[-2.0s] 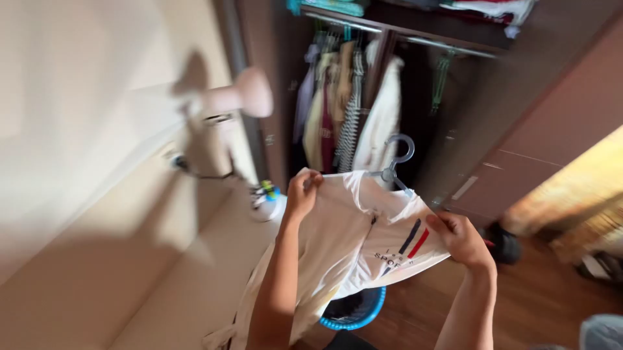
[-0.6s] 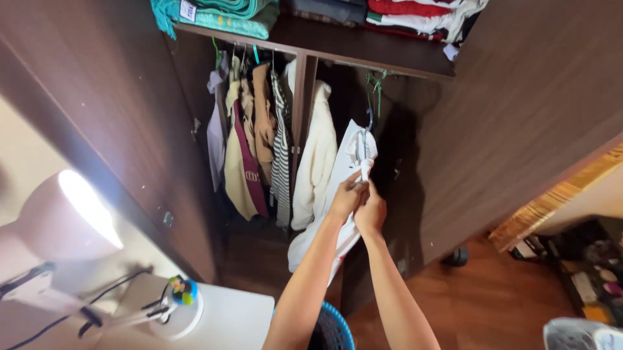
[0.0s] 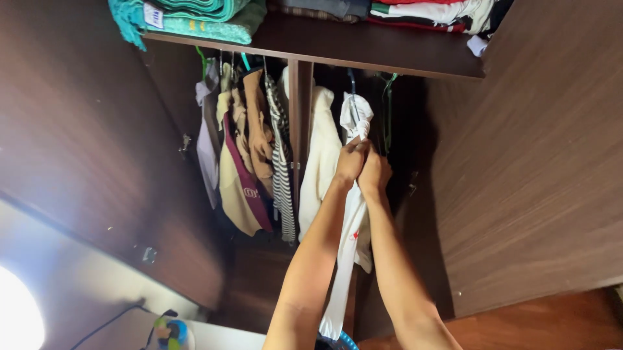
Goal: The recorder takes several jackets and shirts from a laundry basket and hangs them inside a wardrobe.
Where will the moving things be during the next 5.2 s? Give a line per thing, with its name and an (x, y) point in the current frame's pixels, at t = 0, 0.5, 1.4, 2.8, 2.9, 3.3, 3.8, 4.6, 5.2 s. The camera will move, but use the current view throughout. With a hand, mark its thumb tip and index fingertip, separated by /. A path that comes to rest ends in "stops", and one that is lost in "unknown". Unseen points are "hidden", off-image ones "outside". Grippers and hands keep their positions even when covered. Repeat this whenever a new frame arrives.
white T-shirt on a blue-grey hanger: (352, 209) (353, 162) (334, 179) (314, 248) stops
thin wire hanger: hidden (383, 118) (383, 118) (374, 120) (371, 118) (358, 104) (364, 126) outside outside
left hand: (366, 141)/(373, 141) (363, 117)/(363, 105) (336, 108)/(337, 98) (368, 149)/(368, 146) (371, 144)/(375, 143) (359, 127)/(364, 125) (360, 146)/(366, 142) outside outside
right hand: (364, 150)/(367, 142) (360, 116)/(362, 111) (334, 104)/(336, 104) (385, 148)/(379, 145) (382, 144)/(376, 142) (363, 134)/(362, 130) (361, 175)/(361, 169) (297, 346)/outside outside

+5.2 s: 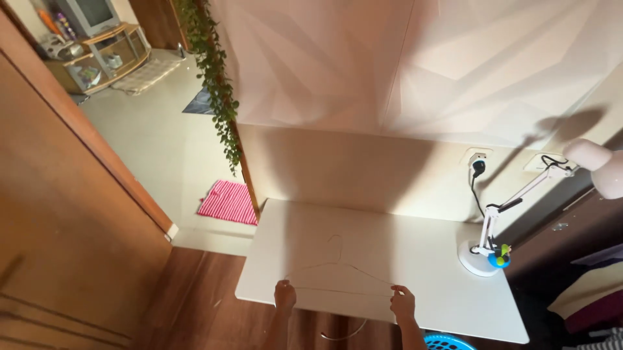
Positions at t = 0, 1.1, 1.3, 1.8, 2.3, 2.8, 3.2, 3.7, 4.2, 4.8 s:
thin wire hanger: (340, 275) (324, 250) stops
left hand: (288, 280)/(288, 274) (365, 314)/(362, 304) outside/(397, 345) outside outside outside outside outside outside outside
right hand: (395, 287)/(391, 285) outside outside outside outside outside outside outside outside outside

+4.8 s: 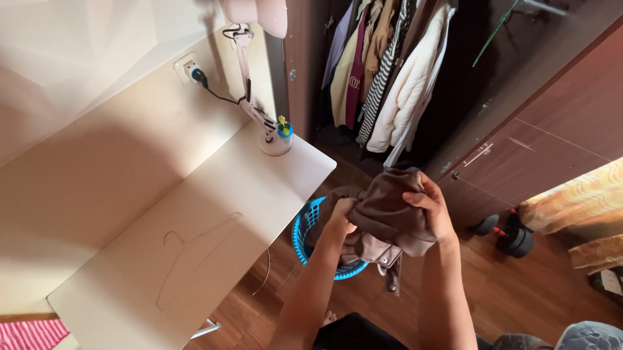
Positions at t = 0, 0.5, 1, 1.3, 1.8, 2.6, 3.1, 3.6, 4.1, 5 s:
brown leather jacket with white stripes: (385, 222) (342, 210) (193, 221) (184, 248) (199, 277) (199, 271) (141, 255) (204, 244) (217, 239) (208, 247)
left hand: (361, 198)/(369, 195) (312, 197)/(330, 192) (102, 191)/(89, 192) (121, 240)/(126, 248) (214, 244)/(177, 235) (113, 260)/(111, 260) (3, 304)/(19, 296) (134, 287)/(130, 300) (176, 299)/(165, 312) (206, 246)/(196, 232)
right hand: (403, 199)/(414, 196) (353, 169)/(356, 173) (177, 141)/(197, 147) (166, 185)/(181, 182) (186, 220)/(190, 220) (232, 229)/(221, 218) (146, 144)/(140, 125) (206, 216)/(202, 194) (266, 222)/(281, 202) (229, 231)/(223, 226)

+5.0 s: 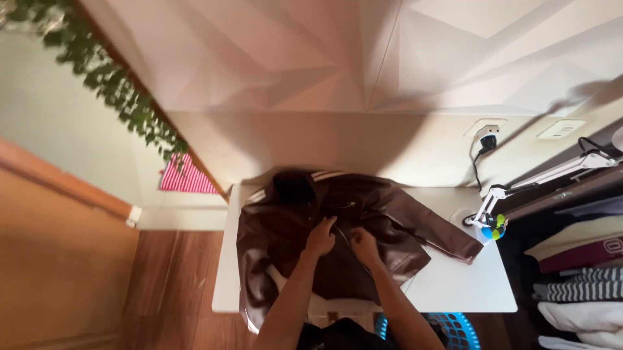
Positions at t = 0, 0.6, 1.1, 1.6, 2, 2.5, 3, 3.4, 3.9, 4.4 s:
brown leather jacket with white stripes: (331, 233) (333, 234) (327, 228) (319, 229) (319, 229) (324, 229) (324, 230) (332, 228) (331, 233) (335, 234)
left hand: (331, 231)/(335, 215) (325, 239)/(327, 221) (327, 220)/(318, 226) (315, 213)/(314, 219) (304, 210)/(303, 215) (374, 252)/(363, 259) (362, 251)/(350, 249) (365, 249)/(346, 245) (381, 269)/(373, 262) (374, 265)/(368, 258)
right hand: (352, 239)/(351, 230) (333, 228)/(332, 227) (329, 225)/(333, 224) (332, 241)/(337, 238) (378, 266)/(383, 267) (374, 265)/(378, 261) (380, 265)/(386, 263) (375, 253)/(377, 262) (378, 252)/(377, 256) (373, 260)/(379, 267)

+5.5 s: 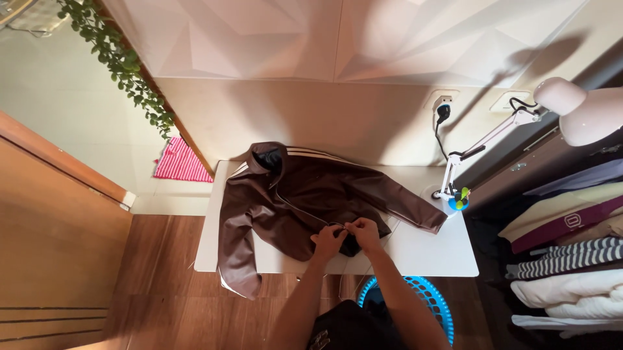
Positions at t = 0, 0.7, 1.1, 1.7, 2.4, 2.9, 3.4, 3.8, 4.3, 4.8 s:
thin wire hanger: (391, 236) (391, 236) (380, 255) (417, 233) (344, 209) (245, 194) (235, 201) (244, 193) (304, 164) (318, 167)
brown leather jacket with white stripes: (307, 202) (316, 203) (314, 206) (310, 203) (306, 205) (315, 206) (303, 205) (295, 205) (294, 209) (313, 207)
left hand: (347, 231)/(343, 228) (327, 215)/(323, 221) (338, 238)/(334, 241) (355, 241)/(349, 243) (296, 191)/(322, 193) (217, 195)/(230, 195) (232, 177)/(237, 183) (269, 159)/(270, 160) (280, 165)/(283, 160) (284, 186)/(272, 183)
right hand: (346, 223)/(350, 227) (388, 211)/(386, 213) (383, 251)/(383, 251) (428, 274)/(425, 269) (353, 210)/(353, 218) (290, 185)/(292, 187) (284, 163)/(291, 154) (277, 187)/(279, 181) (322, 170)/(326, 164) (357, 156)/(354, 146)

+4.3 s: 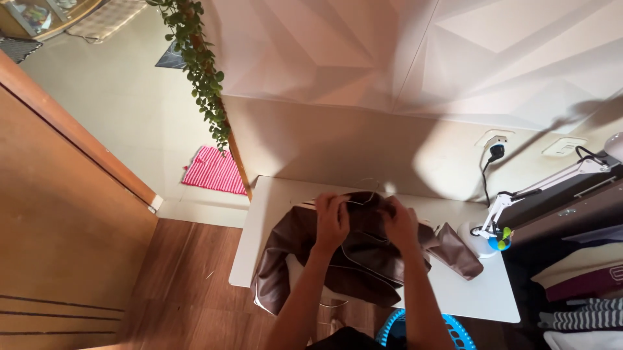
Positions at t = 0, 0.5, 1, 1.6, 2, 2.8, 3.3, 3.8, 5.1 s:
thin wire hanger: (360, 201) (376, 206) (373, 208) (435, 202) (447, 191) (352, 184) (353, 176) (350, 185) (350, 185)
brown leather jacket with white stripes: (350, 248) (371, 248) (384, 250) (375, 252) (393, 239) (356, 238) (357, 234) (346, 242) (357, 248)
left hand: (344, 204)/(347, 199) (336, 221)/(325, 216) (301, 183)/(291, 187) (343, 209)/(331, 183) (332, 183)/(331, 177) (309, 183)/(310, 182) (313, 176)/(310, 176) (328, 255)/(325, 253) (321, 279)/(327, 281)
right hand: (380, 210)/(384, 204) (428, 204)/(425, 194) (465, 210)/(467, 198) (448, 213)/(450, 205) (462, 204)/(483, 197) (399, 194)/(401, 188) (415, 188)/(417, 190) (357, 274)/(357, 268) (334, 256)/(326, 259)

